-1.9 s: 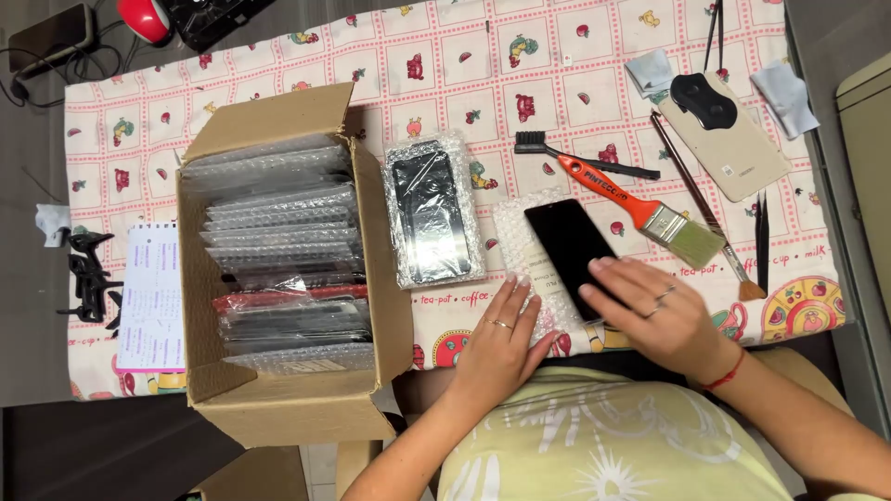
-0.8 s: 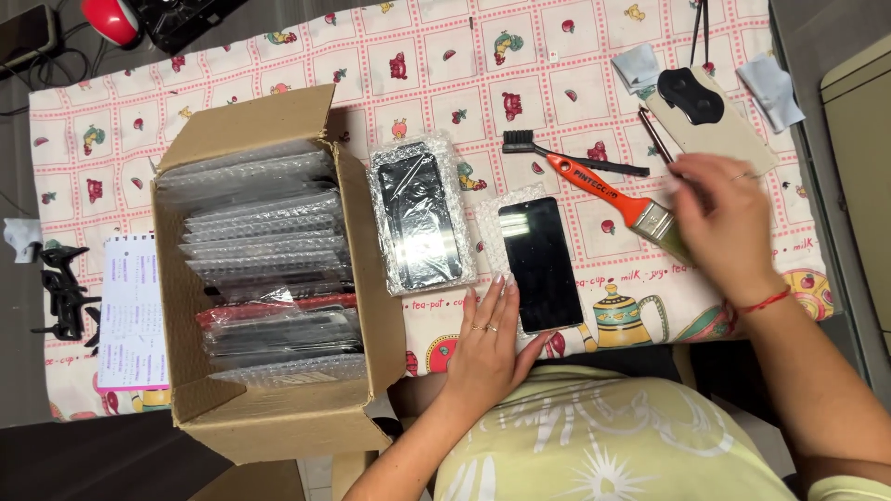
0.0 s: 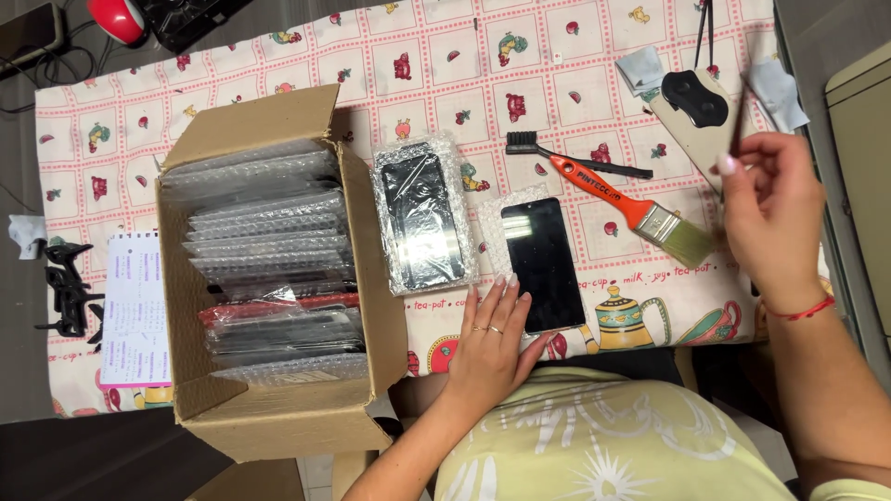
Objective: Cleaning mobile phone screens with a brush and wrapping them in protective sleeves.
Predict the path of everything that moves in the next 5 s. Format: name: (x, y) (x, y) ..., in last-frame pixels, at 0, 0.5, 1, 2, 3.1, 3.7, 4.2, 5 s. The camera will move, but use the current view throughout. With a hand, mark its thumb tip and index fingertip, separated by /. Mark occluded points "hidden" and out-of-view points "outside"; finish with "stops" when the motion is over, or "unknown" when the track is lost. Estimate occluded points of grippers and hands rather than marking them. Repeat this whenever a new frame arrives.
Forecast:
thin paintbrush with dark red handle: (735, 146) (620, 136) (589, 141) (607, 157) (606, 174) (594, 184) (563, 190) (590, 154)
right hand: (726, 161)/(744, 149) (601, 157)/(606, 144) (564, 169)/(569, 166) (556, 191)/(549, 184) (550, 197)/(539, 193) (541, 206)/(527, 210) (538, 200)/(533, 206) (549, 191)/(545, 209)

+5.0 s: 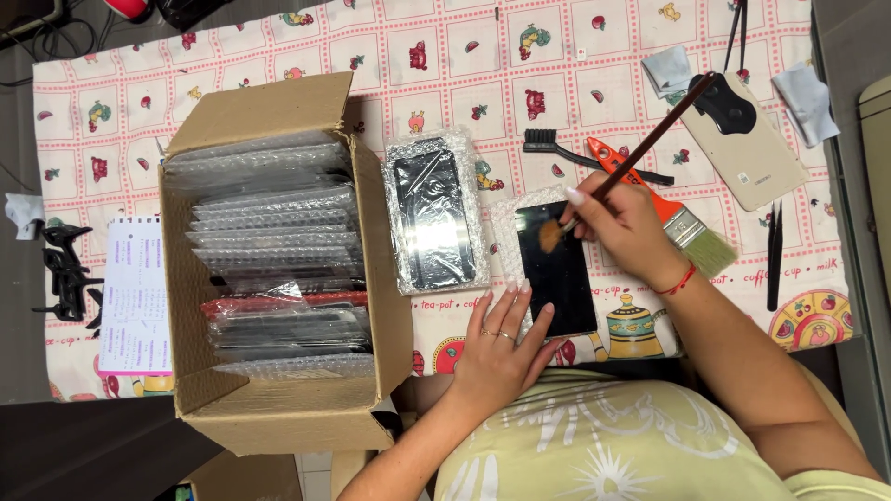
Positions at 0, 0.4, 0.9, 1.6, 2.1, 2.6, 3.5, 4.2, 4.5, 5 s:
black phone screen: (555, 269) (556, 269) (542, 263) (542, 263) (542, 263) (542, 263) (542, 263) (542, 260) (540, 253) (540, 252)
thin paintbrush with dark red handle: (628, 163) (690, 146) (692, 122) (613, 191) (647, 188) (620, 169) (576, 217) (573, 221) (581, 237) (598, 236)
left hand: (562, 338)/(552, 308) (561, 338)/(551, 308) (549, 329)/(533, 299) (550, 329)/(533, 300) (550, 328)/(533, 300) (550, 328)/(535, 299) (549, 329)/(538, 306) (551, 330)/(524, 304) (546, 324)/(520, 319) (547, 326)/(524, 317)
right hand: (570, 194)/(564, 212) (613, 161)/(603, 182) (594, 173)/(599, 167) (559, 202)/(559, 208) (565, 195)/(569, 199) (556, 217)/(554, 230) (535, 229)/(532, 237) (522, 258)/(524, 268) (525, 256)/(526, 260) (527, 247)/(528, 255)

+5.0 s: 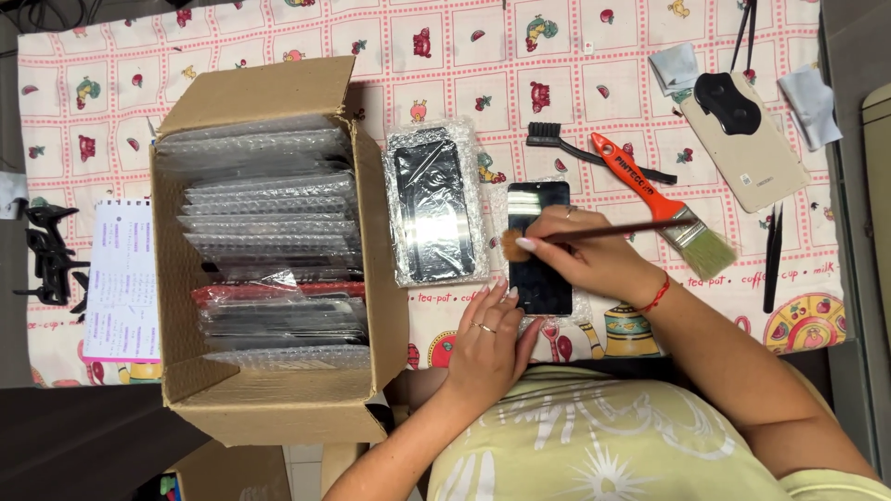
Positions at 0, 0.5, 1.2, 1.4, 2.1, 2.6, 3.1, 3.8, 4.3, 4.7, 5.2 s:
thin paintbrush with dark red handle: (599, 232) (605, 187) (630, 178) (678, 163) (632, 242) (612, 260) (615, 253) (626, 254) (630, 242) (638, 238) (649, 229)
left hand: (544, 323)/(522, 313) (558, 338)/(560, 322) (565, 343)/(556, 306) (563, 341)/(556, 306) (559, 347)/(560, 323) stops
right hand: (527, 243)/(527, 251) (542, 231)/(542, 242) (562, 206)/(560, 214) (580, 187)/(577, 193) (539, 250)/(546, 272) (533, 269)/(538, 286) (532, 276)/(545, 293) (544, 237)/(547, 252) (545, 270)/(551, 291) (553, 267)/(556, 288) (564, 266)/(569, 286)

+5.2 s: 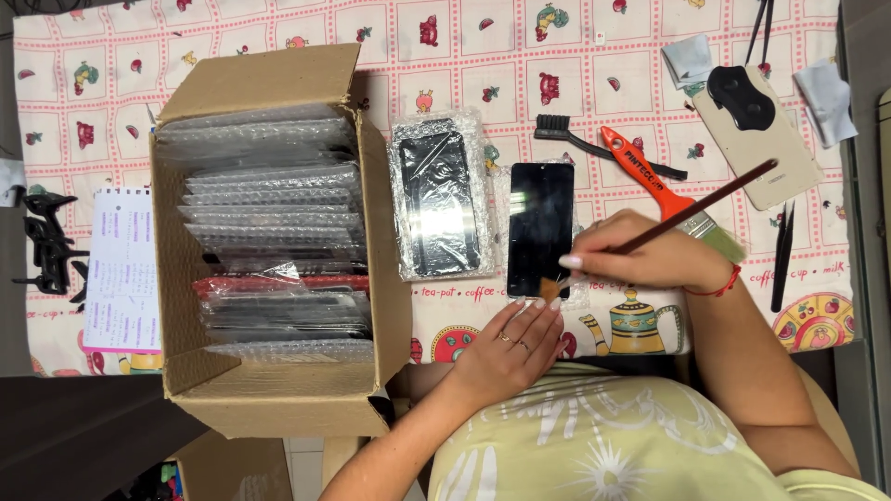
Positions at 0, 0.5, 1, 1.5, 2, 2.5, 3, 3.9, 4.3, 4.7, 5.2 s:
thin paintbrush with dark red handle: (660, 228) (685, 210) (702, 197) (671, 228) (600, 239) (572, 218) (572, 229) (612, 194) (628, 221) (619, 197) (659, 268)
right hand: (571, 264)/(576, 284) (588, 228)/(586, 249) (598, 208)/(610, 235) (575, 267)/(580, 283) (554, 261)/(543, 257) (547, 266)/(550, 277) (544, 262)/(547, 273) (551, 234)/(550, 244) (540, 243)/(532, 239) (584, 199)/(580, 193) (566, 267)/(571, 289)

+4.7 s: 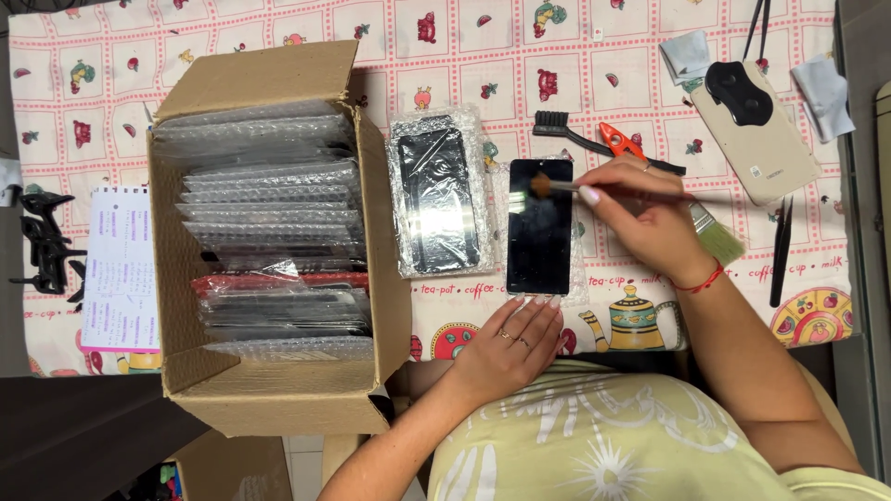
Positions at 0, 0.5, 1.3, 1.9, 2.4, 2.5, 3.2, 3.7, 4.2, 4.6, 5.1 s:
thin paintbrush with dark red handle: (620, 192) (660, 263) (682, 307) (690, 305) (623, 311) (607, 328) (605, 315) (602, 310) (623, 309) (712, 275) (714, 148)
right hand: (584, 194)/(580, 188) (567, 262)/(572, 284) (587, 279)/(599, 295) (603, 267)/(609, 282) (578, 285)/(587, 295) (573, 311)/(588, 323) (557, 295)/(571, 300) (555, 286)/(566, 293) (543, 273)/(557, 281) (619, 237)/(616, 232) (696, 183)/(734, 174)

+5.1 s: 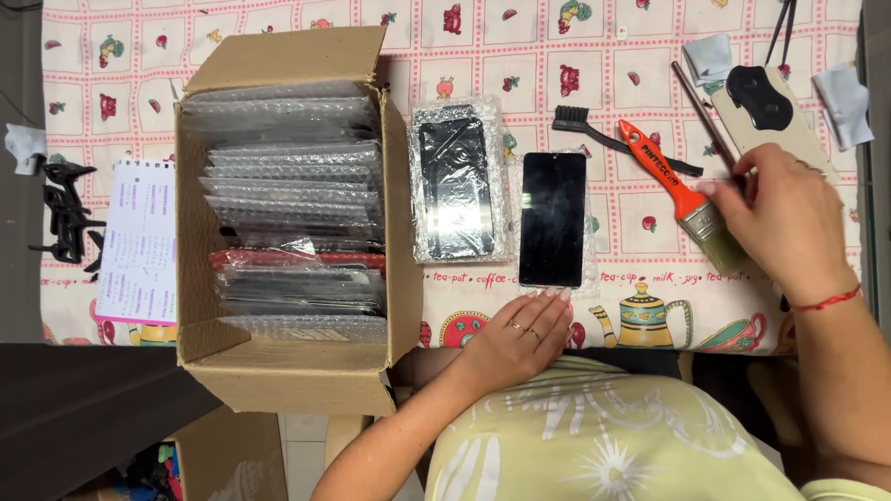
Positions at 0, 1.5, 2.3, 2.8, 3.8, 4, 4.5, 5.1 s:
wide paintbrush with orange handle: (685, 199) (558, 291) (586, 228) (608, 286) (591, 318) (618, 228) (543, 265) (596, 228)
right hand: (706, 188)/(744, 180) (552, 279)/(531, 282) (572, 230)/(557, 221) (586, 316)/(572, 306) (583, 324)/(565, 320) (575, 226)/(567, 211) (535, 258)/(520, 256) (567, 252)/(551, 243)

